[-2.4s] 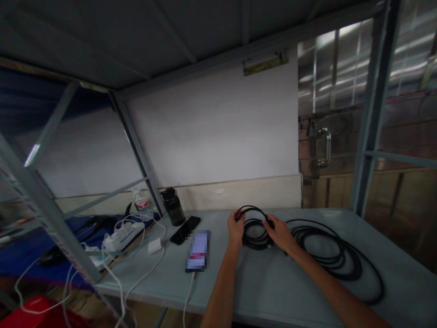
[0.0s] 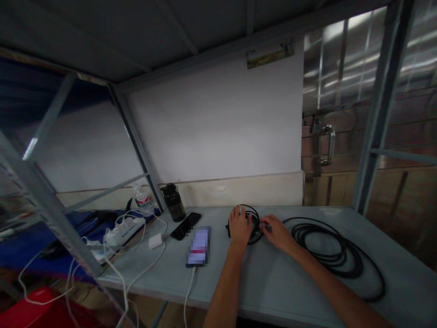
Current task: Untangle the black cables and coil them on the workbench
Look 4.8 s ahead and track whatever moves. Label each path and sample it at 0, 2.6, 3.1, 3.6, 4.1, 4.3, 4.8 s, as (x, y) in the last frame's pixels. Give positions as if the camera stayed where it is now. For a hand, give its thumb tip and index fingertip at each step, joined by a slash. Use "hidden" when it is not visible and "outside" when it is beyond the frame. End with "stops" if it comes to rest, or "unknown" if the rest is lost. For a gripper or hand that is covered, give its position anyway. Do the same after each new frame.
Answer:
small coiled black cable: (249, 225) (238, 223) stops
thin black cable: (315, 239) (315, 239) (307, 237) (301, 236) (296, 235) (293, 232) (312, 183)
thin black cable: (320, 244) (320, 244) (312, 243) (307, 242) (303, 241) (299, 236) (315, 180)
left hand: (250, 216)/(247, 208) (322, 283)/(321, 257) (314, 268)/(310, 256) unknown

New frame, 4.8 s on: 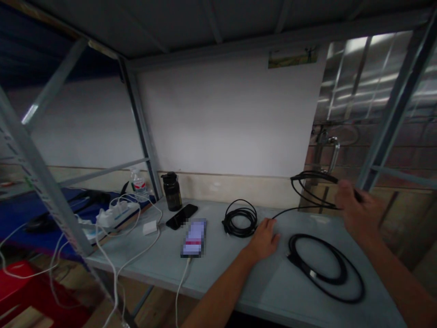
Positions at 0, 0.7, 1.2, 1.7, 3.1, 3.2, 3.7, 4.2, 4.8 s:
thin black cable: (316, 190) (271, 205) (256, 212) (258, 212) (252, 209) (252, 209) (252, 208) (256, 207) (256, 207)
thin black cable: (321, 187) (278, 206) (264, 215) (266, 215) (256, 218) (256, 218) (256, 217) (262, 217) (262, 219)
left hand: (279, 237)/(279, 221) (264, 215)/(262, 213) (253, 210)/(255, 206) (253, 209)/(256, 206) (229, 198)/(242, 205) (229, 198)/(242, 205) (228, 200)/(241, 205) (250, 202)/(253, 208) (250, 203)/(251, 210)
right hand: (331, 189)/(330, 204) (271, 209)/(283, 216) (258, 225)/(262, 231) (254, 234)/(258, 232) (255, 236)/(250, 228) (256, 235)/(250, 227) (256, 233)/(251, 227) (262, 227)/(256, 223) (261, 233)/(254, 229)

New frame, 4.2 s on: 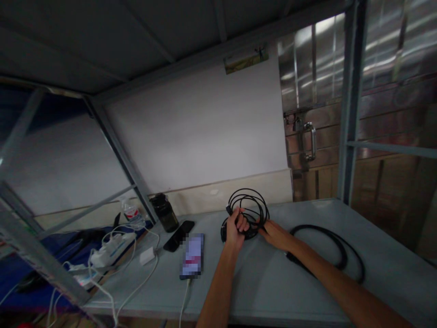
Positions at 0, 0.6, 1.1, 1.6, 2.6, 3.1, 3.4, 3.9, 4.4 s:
thin black cable: (247, 210) (247, 210) (238, 211) (236, 208) (232, 205) (234, 206) (236, 207) stops
thin black cable: (254, 220) (255, 221) (254, 223) (255, 221) (257, 210) (260, 209) (266, 209) (273, 212) (271, 212)
left hand: (238, 207)/(243, 212) (238, 208)/(243, 214) (228, 208)/(232, 215) (229, 209)/(232, 212) (226, 207)/(229, 211) (226, 208)/(230, 210) (228, 208)/(231, 211) stops
right hand: (257, 229)/(252, 226) (259, 235)/(252, 232) (254, 241)/(252, 232) (260, 237)/(254, 234) (259, 221)/(259, 217) (264, 208)/(264, 216) (264, 208)/(267, 218) (263, 208)/(264, 215) (265, 216)/(265, 223)

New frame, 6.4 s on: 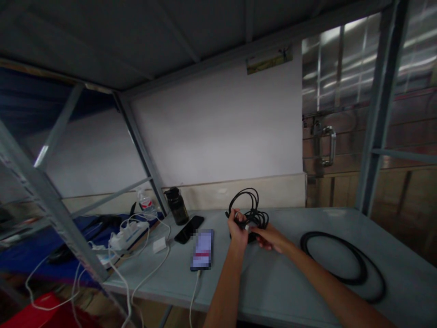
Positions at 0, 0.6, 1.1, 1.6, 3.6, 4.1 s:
thin black cable: (244, 207) (245, 211) (247, 212) (246, 209) (261, 201) (256, 203)
left hand: (234, 207)/(238, 212) (234, 209)/(239, 215) (236, 208)/(241, 214) (235, 207)/(240, 213) (258, 211)/(257, 210) (252, 207)/(252, 209)
right hand: (248, 225)/(254, 234) (264, 207)/(267, 212) (265, 210)/(263, 212) (256, 215)/(260, 202) (259, 213)/(257, 208) (258, 211)/(252, 215)

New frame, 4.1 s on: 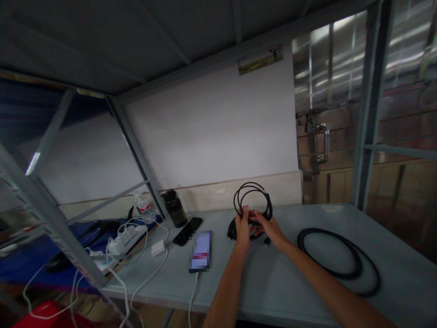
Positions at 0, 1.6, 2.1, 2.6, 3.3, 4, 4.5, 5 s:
thin black cable: (253, 202) (250, 209) (250, 210) (249, 211) (251, 210) (241, 216) (247, 220) (251, 222)
black smartphone: (187, 231) (190, 226) (185, 220) (176, 214) (176, 220) stops
left hand: (248, 207)/(249, 208) (194, 229)/(187, 223) (192, 221)/(181, 216) (186, 215)/(168, 213) (237, 207)/(239, 209) (220, 211)/(230, 210) (236, 218)/(235, 210) (238, 220)/(235, 214)
right hand: (254, 211)/(249, 215) (261, 208)/(263, 214) (261, 208)/(264, 215) (261, 209)/(263, 215) (261, 207)/(264, 214) (254, 212)/(256, 222) (254, 216)/(259, 225) (315, 269)/(305, 241)

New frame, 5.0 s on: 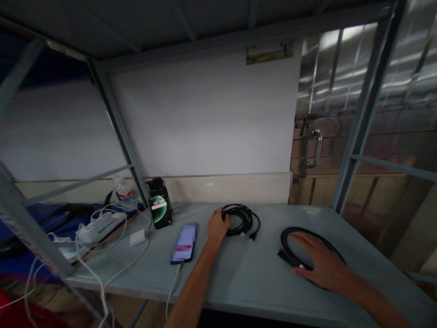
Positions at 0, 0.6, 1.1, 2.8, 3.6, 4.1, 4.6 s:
small coiled black cable: (236, 221) (238, 221) (239, 222) (263, 236) (258, 236) stops
thin black cable: (238, 218) (240, 217) (241, 218) (264, 233) (261, 233) stops
thin black cable: (245, 221) (246, 221) (247, 222) (270, 237) (266, 237) stops
thick black cable: (311, 251) (312, 254) (315, 261) (255, 206) (257, 210) (254, 212) (250, 214)
left hand: (225, 215)/(223, 208) (227, 218)/(226, 209) (228, 218)/(229, 210) (257, 222)/(252, 210) (235, 203)/(250, 204) (241, 204)/(248, 207) (235, 201)/(241, 206)
right hand: (294, 265)/(288, 239) (291, 260)/(292, 257) (292, 271)/(295, 264) (273, 188)/(274, 198) (272, 198)/(271, 207) (270, 200)/(265, 205) (264, 207)/(259, 207)

